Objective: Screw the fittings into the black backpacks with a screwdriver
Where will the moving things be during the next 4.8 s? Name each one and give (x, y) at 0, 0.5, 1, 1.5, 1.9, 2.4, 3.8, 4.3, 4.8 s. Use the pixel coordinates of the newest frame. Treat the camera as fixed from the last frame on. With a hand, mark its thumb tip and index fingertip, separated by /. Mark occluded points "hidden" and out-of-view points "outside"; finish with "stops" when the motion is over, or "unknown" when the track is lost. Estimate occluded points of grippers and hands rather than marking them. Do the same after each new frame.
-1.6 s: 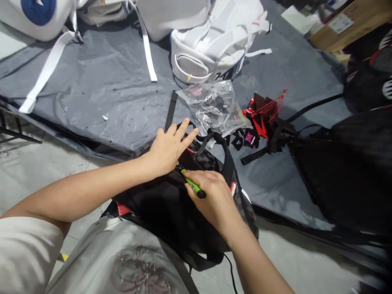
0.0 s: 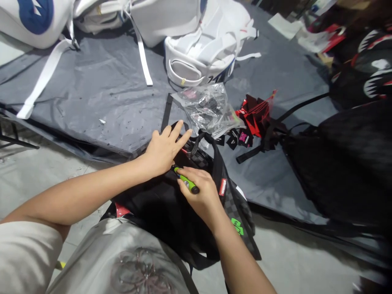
green screwdriver: (186, 181) (186, 181) (186, 180) (187, 182) (176, 178) (176, 175) (170, 174) (160, 171) (158, 170)
left hand: (173, 161)/(191, 130) (173, 161)/(190, 130) (173, 160)/(190, 130) (173, 161)/(190, 130) (156, 167)/(179, 123) (150, 159)/(176, 125) (142, 158)/(157, 122) stops
right hand: (184, 180)/(180, 172) (184, 180)/(180, 172) (183, 179)/(179, 171) (183, 179)/(180, 171) (174, 178)/(170, 170) (171, 176)/(168, 167) (166, 175)/(157, 168) (160, 173)/(150, 168) (161, 175)/(151, 168)

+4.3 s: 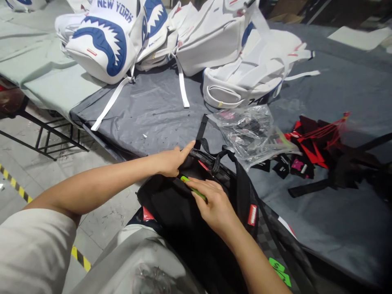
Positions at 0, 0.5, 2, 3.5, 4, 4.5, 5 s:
green screwdriver: (194, 188) (191, 187) (190, 189) (192, 186) (188, 181) (197, 188) (197, 186)

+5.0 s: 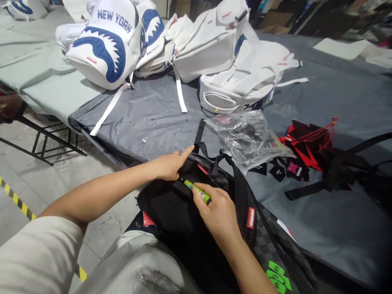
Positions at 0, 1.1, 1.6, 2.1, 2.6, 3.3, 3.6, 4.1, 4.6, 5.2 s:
black checkered backpack with green patch: (214, 233) (212, 233) (206, 231) (202, 216) (191, 215) (194, 216) (200, 220) (204, 219) (212, 225) (211, 224)
green screwdriver: (197, 190) (191, 189) (213, 200) (314, 209) outside (320, 283) outside (286, 189) (251, 188) (262, 179)
left hand: (175, 176)/(192, 146) (175, 175)/(192, 145) (173, 174)/(189, 145) (174, 170)/(186, 146) (172, 168)/(180, 145) (172, 169)/(179, 144) (173, 170)/(183, 146) (171, 172)/(181, 149) (172, 173)/(186, 147) (173, 174)/(188, 147)
right hand: (193, 187)/(191, 184) (192, 187)/(186, 185) (219, 199)/(209, 193) (313, 221)/(308, 206) outside (315, 279)/(317, 277) outside (287, 191)/(282, 181) (261, 184)/(256, 181) (267, 184)/(261, 181)

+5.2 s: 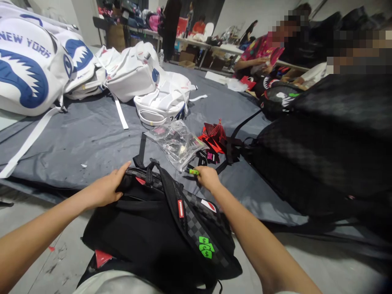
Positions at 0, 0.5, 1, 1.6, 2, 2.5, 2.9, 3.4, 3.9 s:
black checkered backpack with green patch: (162, 227) (161, 230) (157, 218) (158, 231) (158, 249) (143, 270) (143, 270) (153, 244) (161, 231)
green screwdriver: (194, 171) (195, 166) (192, 172) (196, 182) (200, 181) (194, 259) (186, 224) (162, 201) (138, 204)
small black and pink card: hidden hidden hidden hidden hidden (163, 220) (153, 223) (145, 193) hidden
small black card: (189, 169) hidden hidden (193, 174) (194, 177) (195, 183) stops
left hand: (119, 194)/(128, 163) (118, 193)/(128, 163) (118, 193)/(128, 164) (127, 193)/(127, 164) (134, 201)/(130, 174) (155, 212)/(160, 218) (136, 225)/(143, 222) (109, 206)/(96, 188) (120, 209)/(111, 190)
right hand: (196, 174)/(194, 173) (198, 170)/(195, 166) (197, 174)/(195, 174) (202, 184)/(196, 176) (204, 184)/(203, 184) (181, 221)/(170, 218) (167, 219)/(161, 216) (154, 200)/(147, 196) (146, 202)/(144, 204)

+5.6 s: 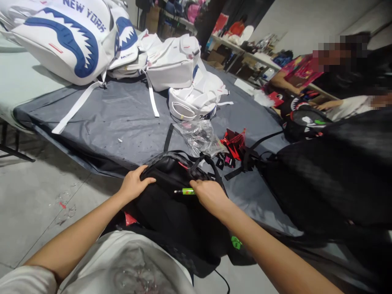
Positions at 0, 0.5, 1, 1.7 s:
black checkered backpack with green patch: (184, 214) (236, 122) (214, 134) (214, 134)
green screwdriver: (187, 191) (178, 202) (168, 214) (146, 224)
right hand: (199, 190)/(192, 189) (294, 220)/(287, 206) (167, 225)/(165, 212) (148, 220)/(140, 222)

